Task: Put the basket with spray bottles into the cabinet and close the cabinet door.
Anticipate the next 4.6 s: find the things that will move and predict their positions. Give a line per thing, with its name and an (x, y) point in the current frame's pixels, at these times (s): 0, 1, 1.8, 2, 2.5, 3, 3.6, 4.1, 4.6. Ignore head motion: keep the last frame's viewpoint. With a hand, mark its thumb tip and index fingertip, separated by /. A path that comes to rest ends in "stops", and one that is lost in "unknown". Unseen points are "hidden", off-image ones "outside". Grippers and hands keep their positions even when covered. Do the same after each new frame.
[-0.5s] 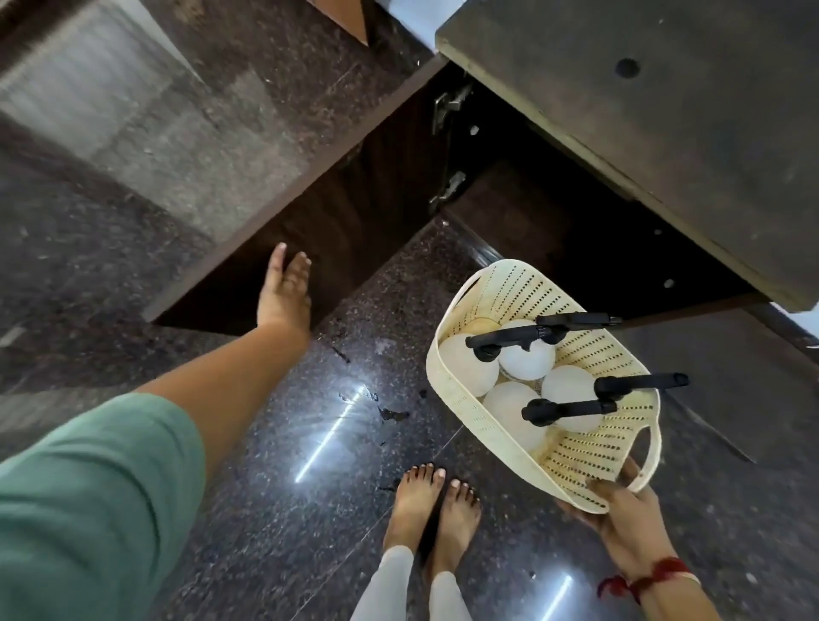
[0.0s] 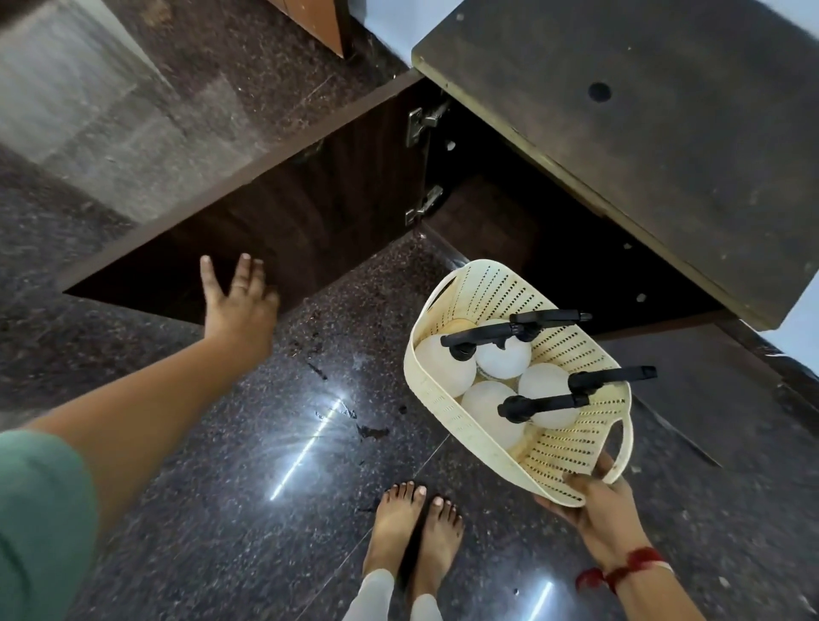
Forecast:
cream plastic basket with spray bottles: (517, 380) (523, 248) (553, 212) (550, 212) (526, 211) stops
dark brown cabinet door: (288, 220) (335, 177) (335, 177) (335, 177) (335, 177) (335, 177) (303, 240) (299, 249) (334, 281)
left hand: (273, 332)/(271, 289) (454, 232)/(459, 201) (484, 194)/(486, 169) (485, 191)/(462, 170) (368, 251)/(344, 194) (158, 215)/(97, 169) (153, 247)/(115, 215) (150, 269)/(132, 257) (206, 332)/(193, 334)
right hand: (559, 478)/(563, 437) (550, 303)/(552, 288) (579, 253)/(583, 253) (581, 249)/(583, 257) (387, 274)/(428, 250) (211, 180)/(208, 96) (227, 216)/(219, 144) (229, 231)/(213, 161) (265, 235)/(267, 224)

